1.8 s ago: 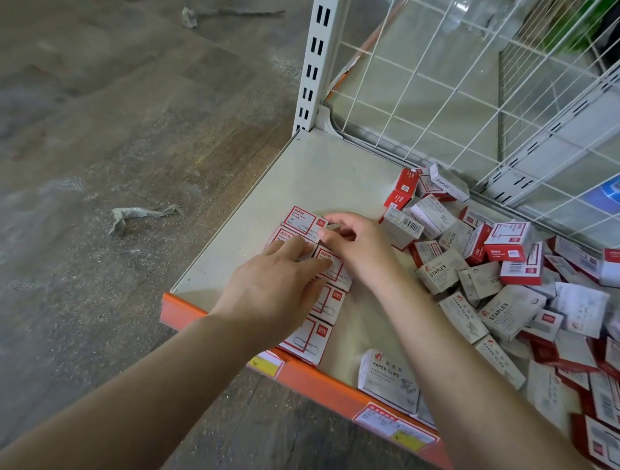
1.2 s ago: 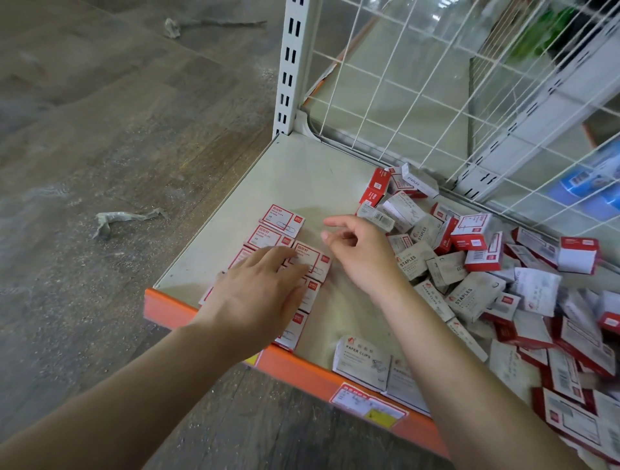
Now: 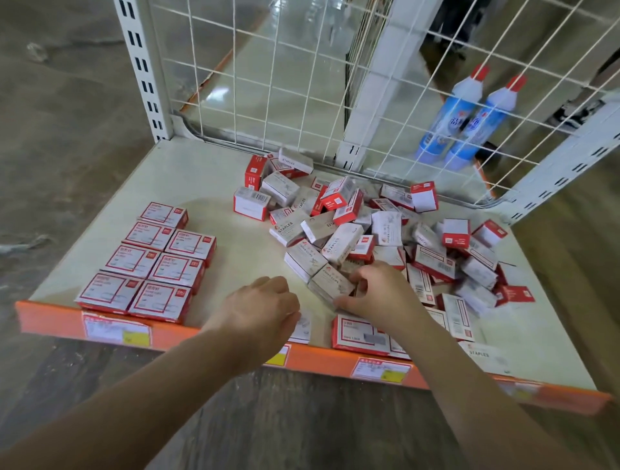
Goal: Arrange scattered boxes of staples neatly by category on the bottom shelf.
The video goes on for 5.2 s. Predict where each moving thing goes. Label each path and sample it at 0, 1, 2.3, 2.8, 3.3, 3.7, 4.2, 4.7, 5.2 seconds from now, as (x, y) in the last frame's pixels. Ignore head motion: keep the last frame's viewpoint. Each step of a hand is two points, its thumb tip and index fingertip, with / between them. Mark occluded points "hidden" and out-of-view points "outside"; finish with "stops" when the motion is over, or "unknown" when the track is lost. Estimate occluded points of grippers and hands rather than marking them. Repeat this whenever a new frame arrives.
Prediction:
white paper clips box: (330, 284) (311, 276) (259, 274) (236, 275) (227, 281) (226, 284) (223, 286) (235, 285) (235, 285)
left hand: (306, 298)/(305, 295) (298, 268)/(303, 268) (240, 268)/(246, 250) (228, 293)/(234, 280) (237, 297)/(248, 281) (238, 296)/(246, 275) (236, 298)/(245, 276) (270, 291)/(280, 265) (275, 289)/(284, 267)
right hand: (329, 294)/(344, 282) (315, 293)/(317, 264) (280, 282)/(287, 261) (264, 275)/(271, 255) (261, 274)/(252, 262) (263, 277)/(252, 263) (264, 277)/(253, 261) (314, 269)/(314, 257) (304, 271)/(318, 255)

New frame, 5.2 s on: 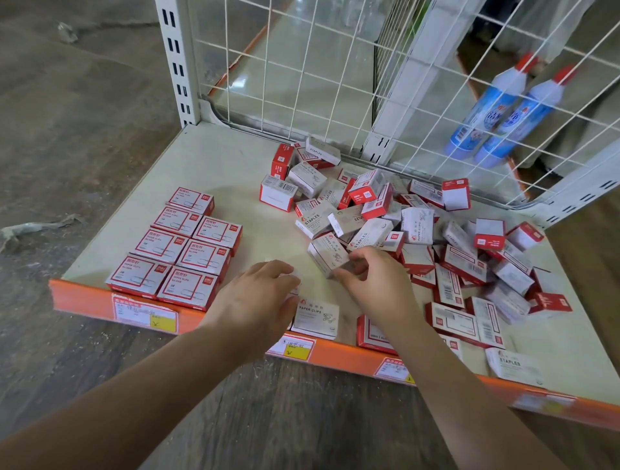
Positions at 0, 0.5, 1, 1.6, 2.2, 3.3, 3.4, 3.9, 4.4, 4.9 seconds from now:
white paper clips box: (329, 253) (328, 256) (334, 265) (316, 258) (312, 259) (321, 286) stops
left hand: (303, 282)/(312, 260) (290, 276)/(297, 259) (301, 257)/(300, 236) (295, 263)/(293, 248) (285, 261)/(294, 239) (298, 283)/(309, 271) (304, 287)/(317, 263) (318, 293)/(325, 267) (368, 310)/(378, 296) (383, 316)/(386, 306)
right hand: (331, 265)/(345, 249) (330, 268)/(345, 253) (341, 284)/(346, 255) (327, 278)/(329, 242) (324, 281)/(331, 247) (333, 279)/(330, 268) (331, 281)/(329, 268) (357, 275)/(347, 259) (398, 301)/(406, 273) (398, 306)/(399, 273)

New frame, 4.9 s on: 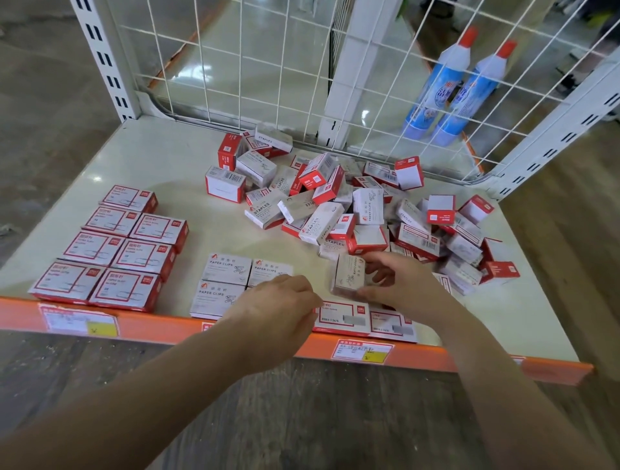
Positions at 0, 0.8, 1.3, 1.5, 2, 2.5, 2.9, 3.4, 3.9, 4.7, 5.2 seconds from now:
white paper clips box: (348, 275) (278, 271) (259, 272) (257, 257) (263, 253) (260, 258) (253, 256) (243, 237) (228, 240) stops
left hand: (329, 299)/(336, 289) (253, 249)/(256, 231) (240, 249)/(244, 255) (231, 242)/(235, 251) (244, 259)/(249, 249) (239, 258)/(242, 234) (228, 253)/(235, 240) (218, 264)/(228, 250) (221, 260)/(231, 253) (226, 259)/(234, 248) (225, 256)/(236, 244)
right hand: (351, 288)/(353, 255) (292, 289)/(278, 234) (282, 285)/(265, 233) (267, 294)/(271, 246) (287, 271)/(276, 226) (279, 278)/(273, 238) (273, 274)/(269, 239) (259, 248)/(257, 223) (246, 240)/(245, 225) (253, 240)/(246, 228) (253, 240)/(242, 228)

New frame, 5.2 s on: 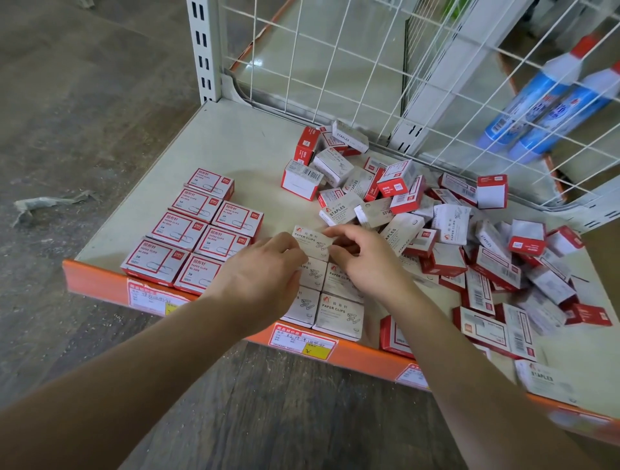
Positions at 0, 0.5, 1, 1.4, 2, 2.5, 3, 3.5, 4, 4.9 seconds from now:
white staples box: (401, 232) (401, 232) (401, 232) (401, 234) (415, 262) (390, 266) (375, 280) (389, 286) (390, 257) (376, 255)
left hand: (307, 258)/(314, 245) (322, 281)/(325, 266) (370, 291)/(375, 271) (369, 290)/(376, 270) (359, 272)/(359, 238) (356, 264)/(363, 254) (340, 265)/(350, 256) (352, 266)/(348, 242) (362, 272)/(375, 271) (346, 256)/(358, 249)
right hand: (329, 243)/(318, 229) (366, 254)/(354, 237) (395, 250)/(394, 264) (393, 246)/(392, 266) (441, 268)/(437, 268) (423, 257)/(417, 249) (398, 273)/(393, 258) (396, 271)/(386, 241) (402, 253)/(406, 233) (390, 275)/(398, 242)

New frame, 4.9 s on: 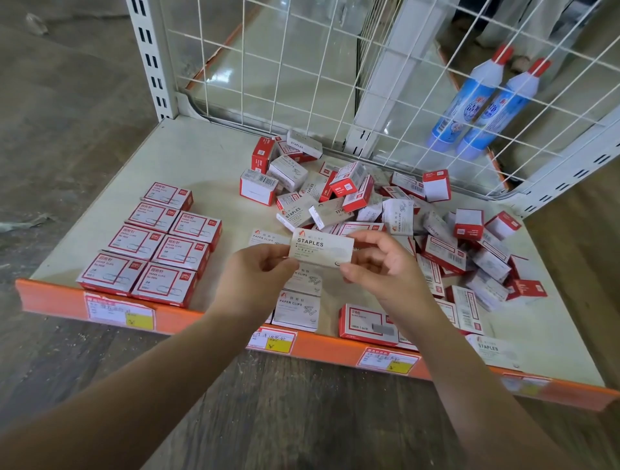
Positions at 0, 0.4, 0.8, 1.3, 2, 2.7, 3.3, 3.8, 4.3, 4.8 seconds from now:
white staples box: (322, 248) (324, 257) (327, 258) (361, 264) (479, 309) (548, 352) (552, 360) stops
left hand: (295, 252)/(305, 245) (296, 259)/(303, 255) (297, 259)/(304, 255) (303, 259)/(315, 249) (419, 334)/(427, 310) (506, 374)/(513, 344) (521, 375)/(517, 344) (520, 371)/(515, 339) (517, 369)/(516, 340) (495, 357)/(496, 333)
right hand: (338, 266)/(343, 236) (339, 276)/(341, 239) (346, 277)/(342, 240) (379, 283)/(373, 247) (486, 321)/(480, 288) (557, 366)/(547, 332) (564, 370)/(545, 338) (535, 358)/(520, 332) (527, 355)/(512, 335) (523, 339)/(513, 324)

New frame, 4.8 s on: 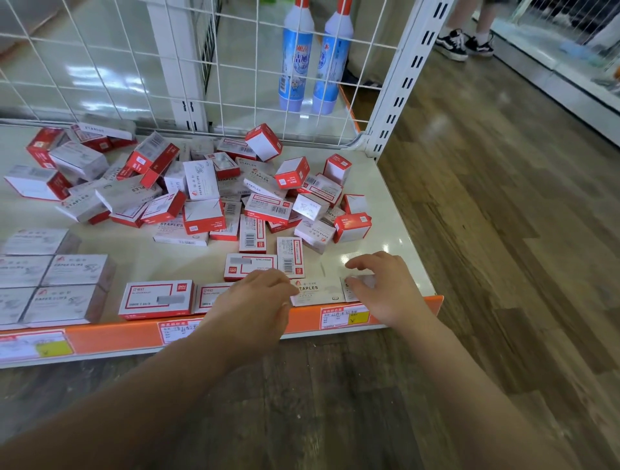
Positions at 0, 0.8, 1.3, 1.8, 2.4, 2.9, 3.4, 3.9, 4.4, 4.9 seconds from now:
white staples box: (356, 286) (375, 287) stops
red and white staples box: (290, 257) (290, 256) (288, 254) (295, 245) (233, 261) (221, 264) (238, 250) (225, 255) (232, 262) (225, 258)
left hand: (298, 296)/(308, 272) (258, 281)/(262, 252) (254, 279)/(260, 250) (249, 279)/(256, 252) (208, 245)/(220, 247) (193, 250)/(194, 256) (199, 246)/(212, 233) (197, 253)/(197, 253) (203, 269)/(205, 251) (162, 261)/(167, 239)
right hand: (345, 271)/(343, 259) (273, 272)/(287, 238) (271, 270)/(284, 238) (290, 252)/(303, 239) (240, 282)/(241, 245) (239, 281)/(237, 261) (261, 246)/(255, 235) (242, 274)/(246, 238) (248, 274)/(242, 238) (241, 270)/(239, 238)

